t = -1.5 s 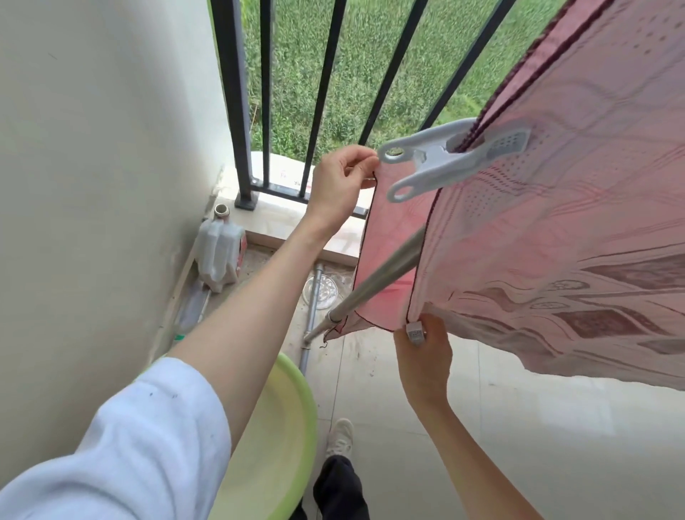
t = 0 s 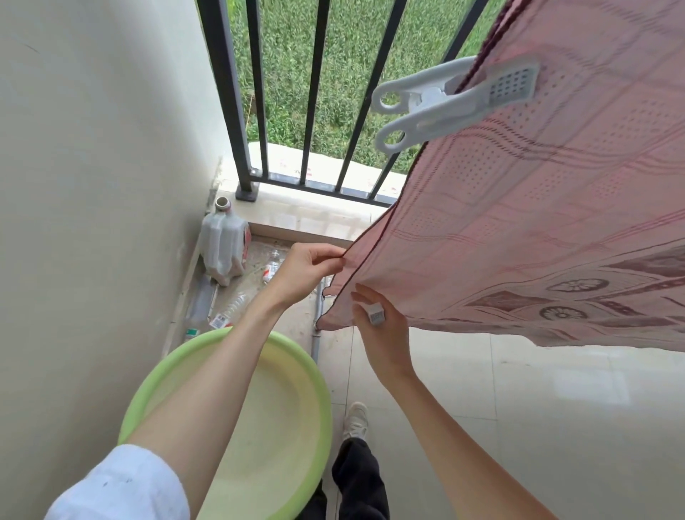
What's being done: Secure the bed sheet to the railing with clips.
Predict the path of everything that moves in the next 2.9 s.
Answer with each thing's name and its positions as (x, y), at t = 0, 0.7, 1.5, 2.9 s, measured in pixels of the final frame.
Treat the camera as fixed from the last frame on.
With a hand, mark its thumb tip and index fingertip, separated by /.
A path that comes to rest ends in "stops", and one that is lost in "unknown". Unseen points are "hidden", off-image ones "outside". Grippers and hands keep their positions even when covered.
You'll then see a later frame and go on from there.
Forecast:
pink patterned bed sheet: (535, 204) (524, 208) (509, 216) (535, 199)
gray plastic clip: (375, 313) (383, 339) (339, 329) (341, 302)
left hand: (342, 263)/(354, 254) (355, 300)/(360, 279) (339, 283)/(343, 280) (352, 303)/(341, 281)
right hand: (354, 306)/(351, 288) (367, 322)/(366, 338) (333, 329)/(324, 333) (373, 327)/(368, 320)

